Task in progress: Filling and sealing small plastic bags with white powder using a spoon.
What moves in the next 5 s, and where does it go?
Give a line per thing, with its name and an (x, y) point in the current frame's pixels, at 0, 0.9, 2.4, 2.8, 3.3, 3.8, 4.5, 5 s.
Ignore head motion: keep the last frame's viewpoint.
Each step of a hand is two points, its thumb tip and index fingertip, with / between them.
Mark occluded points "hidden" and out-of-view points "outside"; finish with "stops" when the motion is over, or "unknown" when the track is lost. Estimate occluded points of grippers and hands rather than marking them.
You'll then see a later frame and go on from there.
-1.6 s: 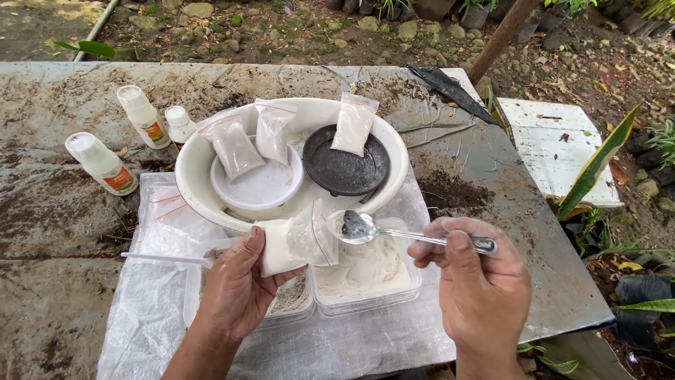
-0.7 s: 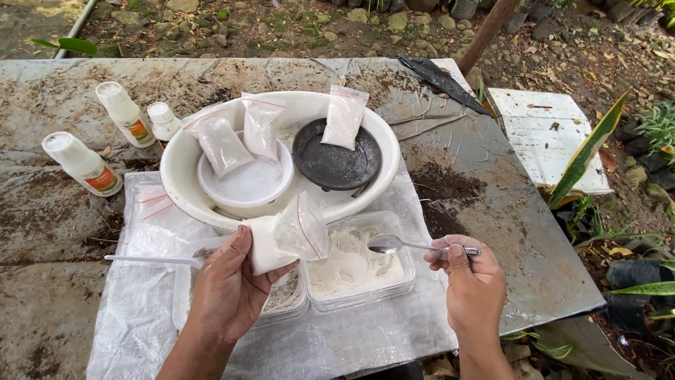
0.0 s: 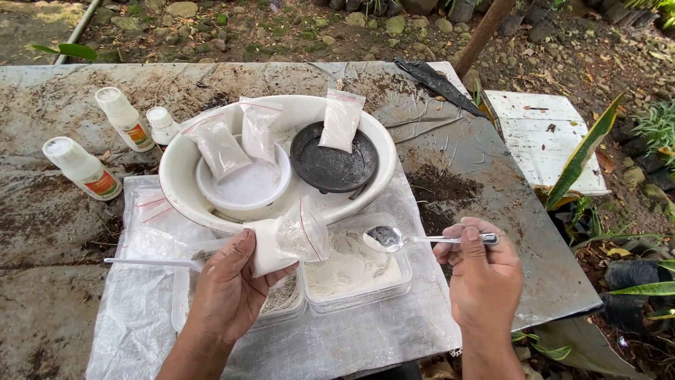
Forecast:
small zip bag of white powder: (284, 239) (279, 236) (277, 234) (277, 237) (273, 237) (269, 236) (273, 238) (276, 237)
metal spoon: (427, 239) (357, 226) (388, 214) (320, 222) (328, 231) (408, 241) (415, 249) (401, 205)
left hand: (248, 232)/(268, 221) (239, 234)/(266, 222) (252, 237)/(270, 217) (252, 238)/(269, 219) (238, 236)/(264, 218) (229, 230)/(259, 215) stops
right hand: (469, 230)/(464, 225) (396, 241)/(383, 234) (445, 205)/(431, 198) (348, 222)/(345, 220) (380, 237)/(374, 228) (447, 232)/(437, 231) (445, 233)/(438, 227) (453, 187)/(449, 178)

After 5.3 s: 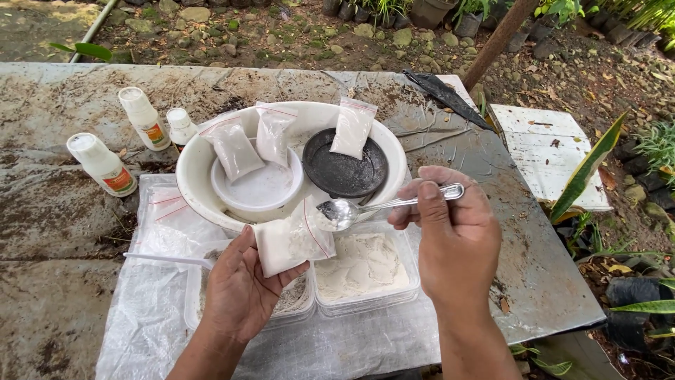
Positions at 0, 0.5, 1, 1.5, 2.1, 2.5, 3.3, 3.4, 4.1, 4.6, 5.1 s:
small zip bag of white powder: (293, 239) (285, 236) (284, 236) (282, 232) (266, 211) (267, 217) (266, 207) (272, 224) (290, 235) (287, 228) (281, 227)
metal spoon: (388, 205) (386, 220) (393, 238) (388, 225) (388, 225) (388, 225) (388, 225) (388, 225) (388, 225) (388, 225) (390, 246)
left hand: (248, 228)/(283, 219) (237, 227)/(276, 213) (239, 229)/(276, 215) (242, 230)/(273, 215) (239, 227)/(275, 206) (219, 226)/(282, 208) (228, 231)/(274, 223) (232, 234)/(281, 218) (261, 242)/(281, 225) (252, 238)/(269, 220) (245, 235)/(262, 217)
right hand: (426, 184)/(422, 178) (443, 231)/(435, 217) (415, 221)/(414, 220) (313, 255)/(316, 222) (274, 197)/(275, 205) (276, 207)/(278, 207) (282, 197)/(277, 206) (266, 206)/(281, 212) (315, 240)/(314, 230) (416, 224)/(441, 205) (418, 215)/(412, 220)

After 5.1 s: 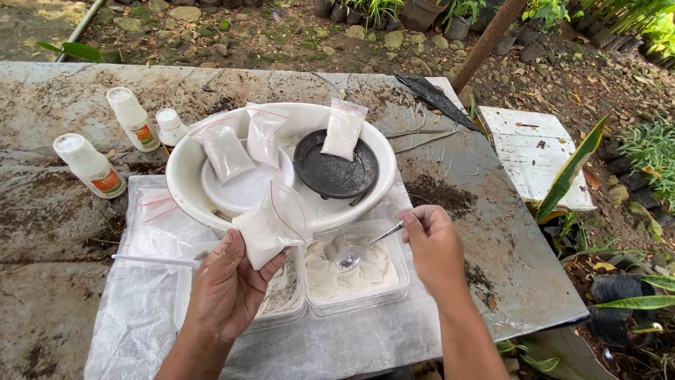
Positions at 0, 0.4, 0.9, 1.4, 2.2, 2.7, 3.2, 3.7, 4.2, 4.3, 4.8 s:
small zip bag of white powder: (271, 226) (274, 228) (280, 232) (284, 234) (289, 232) (281, 231) (279, 231) (278, 231) (282, 235) (283, 235) (287, 238)
metal spoon: (374, 241) (382, 240) (409, 253) (415, 248) hidden (366, 228) (374, 268) (368, 269) (398, 248) (396, 253) (404, 247)
left hand: (235, 234)/(253, 216) (239, 234)/(258, 218) (245, 237)/(267, 220) (252, 241)/(267, 222) (251, 236)/(271, 224) (245, 235)/(267, 220) (243, 233)/(268, 218) (243, 235)/(266, 219) (246, 235)/(268, 223) (245, 235)/(269, 221) (250, 238)/(271, 223)
right hand: (407, 214)/(401, 218) (411, 237)/(396, 237) (435, 239)/(428, 239) (444, 232)/(435, 226) (418, 174)/(416, 171) (453, 230)/(449, 226) (401, 260)/(396, 259) (385, 262)/(380, 261) (431, 244)/(424, 246) (427, 246)/(420, 245) (438, 247)/(433, 245)

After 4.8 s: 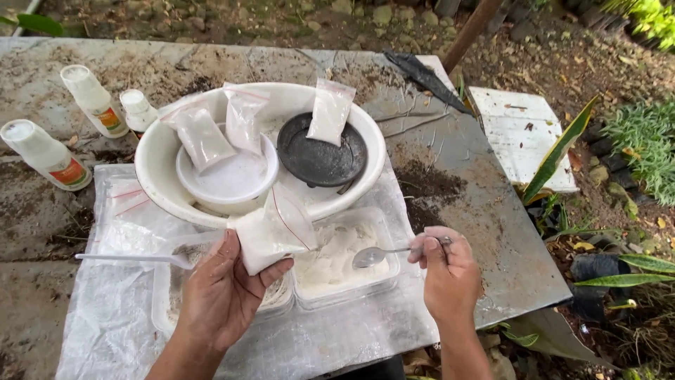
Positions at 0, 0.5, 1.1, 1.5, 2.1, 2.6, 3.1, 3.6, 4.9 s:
small zip bag of white powder: (272, 231) (271, 231) (270, 229) (269, 230) (275, 228) (273, 228) (262, 226) (256, 224) (270, 231)
metal spoon: (399, 250) (404, 250) (370, 242) (364, 240) (407, 213) (337, 209) (395, 227) (347, 241) (404, 233)
left hand: (231, 233)/(254, 215) (233, 233)/(257, 216) (232, 232)/(254, 215) (231, 232)/(254, 214) (234, 231)/(256, 215) (227, 232)/(253, 214) (215, 227)/(244, 211) (211, 227)/(240, 206) (228, 230)/(253, 216)
right hand: (430, 236)/(425, 234) (434, 235)/(430, 232) (394, 227)/(391, 224) (387, 224)/(387, 222) (460, 199)/(460, 186) (358, 208)/(360, 189) (452, 233)/(452, 221) (373, 229)/(369, 226) (456, 230)/(453, 217)

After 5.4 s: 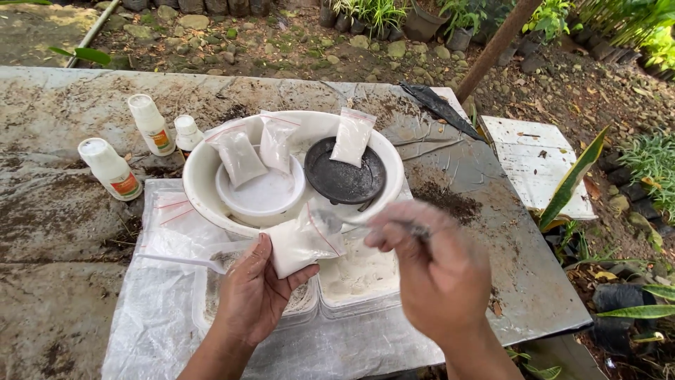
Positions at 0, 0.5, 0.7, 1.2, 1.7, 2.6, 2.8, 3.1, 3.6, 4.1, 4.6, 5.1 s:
small zip bag of white powder: (303, 240) (291, 234) (292, 236) (295, 237) (294, 237) (304, 241) (304, 241) (299, 241) (294, 238) (288, 233) (301, 230) (294, 234)
metal spoon: (367, 225) (393, 256) (372, 253) (368, 257) (399, 256) (408, 214) (386, 218) (392, 229) (387, 247) (404, 222) stops
left hand: (264, 236)/(285, 224) (253, 233)/(278, 219) (255, 233)/(280, 220) (257, 234)/(282, 220) (257, 234)/(283, 220) (267, 237)/(287, 226) (266, 236)/(286, 224) (262, 236)/(284, 224) (255, 236)/(282, 221) (249, 234)/(283, 216) (269, 250)/(293, 221) (292, 260)/(291, 230)
right hand: (393, 229)/(382, 217) (422, 251)/(420, 244) (392, 246)/(392, 241) (388, 252)/(387, 243) (423, 251)/(418, 247) (449, 203)/(450, 196) (408, 218)/(408, 204) (422, 242)/(413, 232) (404, 232)/(405, 226) (305, 245)/(314, 222) (314, 219)/(309, 219) (302, 219)/(306, 219)

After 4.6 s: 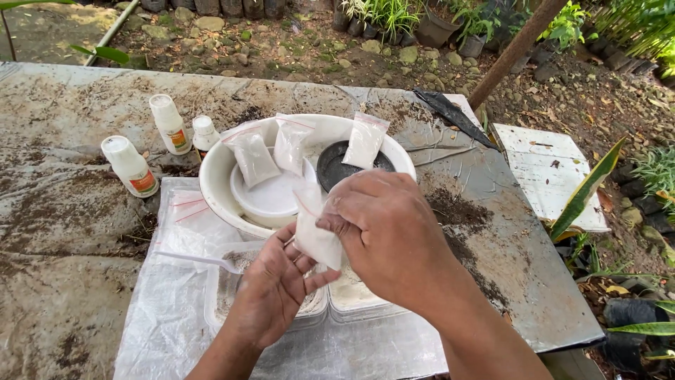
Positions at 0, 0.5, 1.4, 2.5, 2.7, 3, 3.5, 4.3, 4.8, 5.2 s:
metal spoon: (420, 226) (420, 226) (420, 226) (386, 252) (388, 256) (398, 247) (418, 255) (388, 236) (423, 258) (424, 255)
left hand: (285, 249)/(307, 221) (305, 260)/(304, 230) (285, 242)/(299, 227) (278, 240)/(290, 221) stops
right hand: (332, 220)/(327, 220) (320, 220)/(323, 220) (344, 233)/(349, 227) (409, 232)/(410, 240) (402, 250)/(389, 256) (416, 240)/(408, 241) (451, 244)/(446, 238) (413, 243)/(399, 231) (453, 250)/(448, 247) (457, 240)/(452, 235)

